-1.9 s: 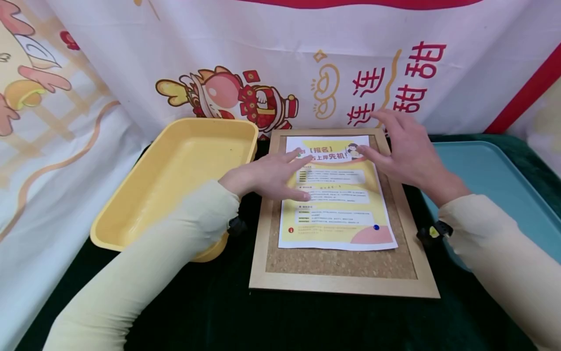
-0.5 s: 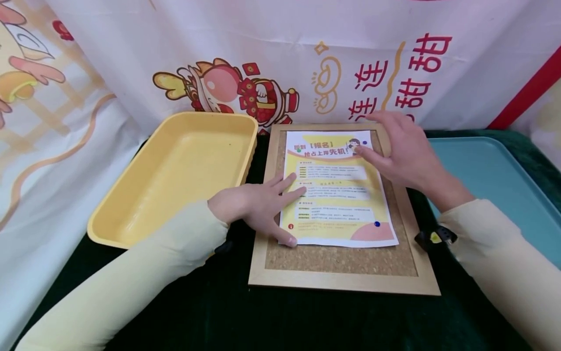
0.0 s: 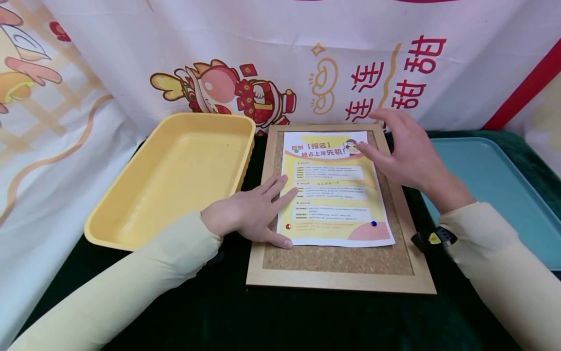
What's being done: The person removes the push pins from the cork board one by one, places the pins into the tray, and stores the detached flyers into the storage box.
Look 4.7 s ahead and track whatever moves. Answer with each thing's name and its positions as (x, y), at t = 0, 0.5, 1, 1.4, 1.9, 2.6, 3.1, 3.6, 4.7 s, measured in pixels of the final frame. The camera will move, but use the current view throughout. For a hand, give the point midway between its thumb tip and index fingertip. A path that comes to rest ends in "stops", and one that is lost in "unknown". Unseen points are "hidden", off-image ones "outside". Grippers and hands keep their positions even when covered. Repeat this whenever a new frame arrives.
right hand: (358, 131) (352, 132) (339, 132) (326, 128) (310, 132) (300, 139) (294, 144) (294, 147) (292, 151)

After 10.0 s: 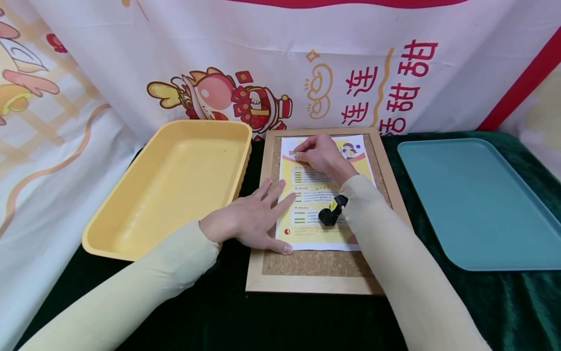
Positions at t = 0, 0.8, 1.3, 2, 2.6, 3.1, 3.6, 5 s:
green push pin: (294, 154) (296, 153) (307, 150) (341, 141) (370, 138) (386, 134) (399, 137) (421, 154)
right hand: (291, 155) (294, 156) (304, 151) (337, 140) (365, 136) (381, 129) (395, 131) (415, 151)

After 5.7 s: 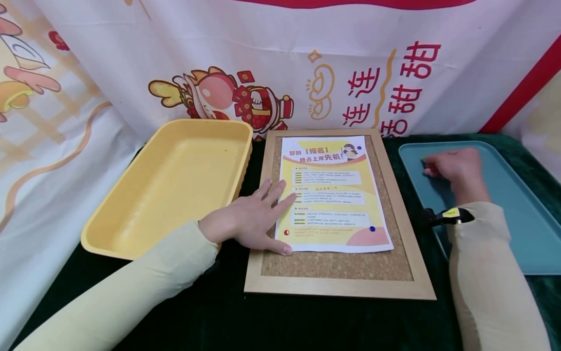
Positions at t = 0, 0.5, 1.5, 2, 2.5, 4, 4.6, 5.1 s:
right hand: (420, 158) (420, 157) (422, 158) (423, 158) (422, 156) (398, 141) (382, 136) (369, 140)

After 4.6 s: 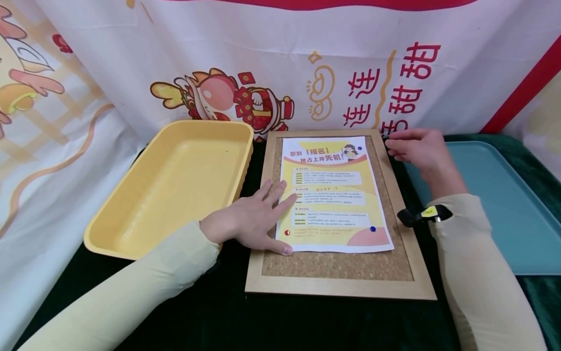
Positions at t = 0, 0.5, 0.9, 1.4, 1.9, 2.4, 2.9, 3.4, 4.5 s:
right hand: (383, 136) (369, 141) (362, 146) (361, 153) (359, 151) (355, 149) (354, 147) (355, 150) (356, 152)

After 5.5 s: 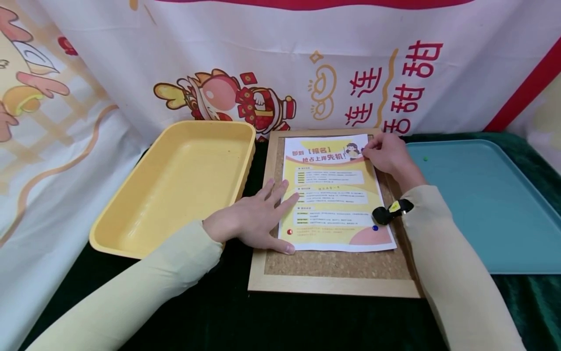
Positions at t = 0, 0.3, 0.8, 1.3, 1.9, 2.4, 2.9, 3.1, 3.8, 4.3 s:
purple push pin: (363, 149) (364, 151) (364, 151) (366, 153) (367, 153) (371, 152) (371, 152) (372, 151) (396, 145) hidden
right hand: (359, 151) (361, 152) (361, 153) (362, 154) (364, 154) (368, 154) (369, 153) (369, 152) (391, 144) (410, 146)

